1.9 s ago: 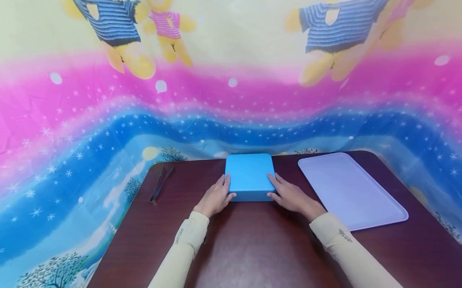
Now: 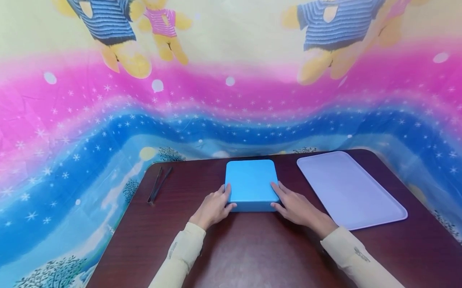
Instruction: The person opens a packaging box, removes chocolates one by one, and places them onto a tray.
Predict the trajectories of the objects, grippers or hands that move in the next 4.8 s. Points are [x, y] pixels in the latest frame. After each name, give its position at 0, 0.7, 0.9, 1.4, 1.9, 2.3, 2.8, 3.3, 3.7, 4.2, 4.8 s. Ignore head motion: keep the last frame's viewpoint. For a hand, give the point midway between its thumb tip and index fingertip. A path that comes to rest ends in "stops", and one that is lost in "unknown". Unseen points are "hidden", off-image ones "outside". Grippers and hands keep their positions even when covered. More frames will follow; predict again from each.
left hand: [235, 194] [237, 200] [238, 201] [236, 183] [232, 177] [232, 177] stops
right hand: [274, 194] [278, 200] [278, 201] [277, 186] [278, 177] [278, 177] [277, 179] [279, 177] [279, 179] stops

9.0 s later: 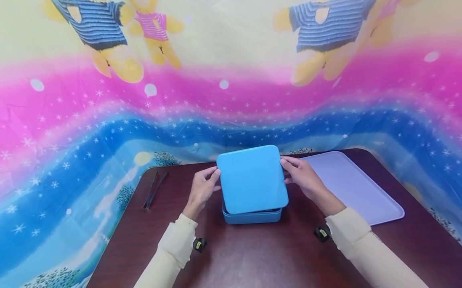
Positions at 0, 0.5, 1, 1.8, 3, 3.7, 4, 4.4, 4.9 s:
blue square tin lid: [252, 178] [249, 165] [251, 169] [235, 177] [186, 210] [185, 220] stops
left hand: [221, 169] [216, 163] [219, 165] [208, 176] [163, 206] [162, 219] [163, 219] [160, 208] [158, 184]
right hand: [282, 159] [282, 156] [282, 161] [263, 170] [211, 204] [207, 216] [206, 216] [205, 218] [236, 187]

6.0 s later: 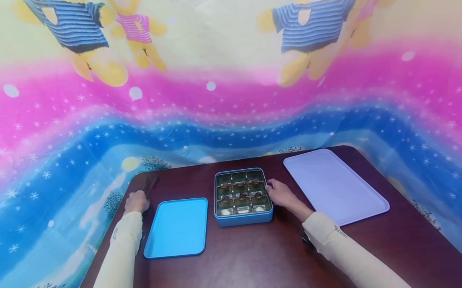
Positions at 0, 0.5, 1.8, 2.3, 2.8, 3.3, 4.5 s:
metal tongs: [146, 190] [144, 186] [193, 167] [200, 172] [201, 176] stops
left hand: [145, 201] [141, 194] [192, 171] [200, 177] [203, 179] stops

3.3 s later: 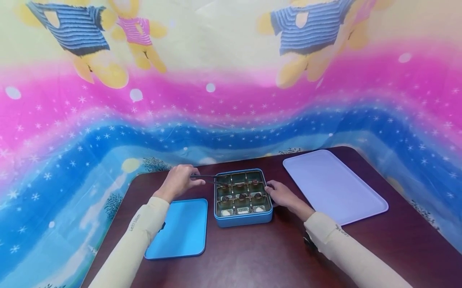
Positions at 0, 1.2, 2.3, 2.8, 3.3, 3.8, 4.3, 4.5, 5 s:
metal tongs: [203, 178] [204, 178] [204, 177] [225, 199] [251, 233] [260, 251] [261, 254] stops
left hand: [204, 181] [206, 181] [202, 183] [223, 204] [247, 233] [254, 249] [252, 255] [252, 258] [251, 260]

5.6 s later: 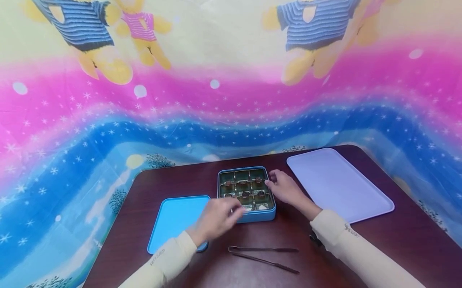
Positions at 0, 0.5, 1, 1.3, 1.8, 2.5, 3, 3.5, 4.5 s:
metal tongs: [263, 255] [263, 255] [247, 253] [248, 254] [247, 252] [247, 228] [251, 179] [269, 159] [261, 170]
left hand: [247, 211] [215, 179] [218, 184] stops
right hand: [270, 178] [238, 217] [243, 256] [246, 255] [246, 252] [242, 211] [270, 171] [288, 158] [277, 173]

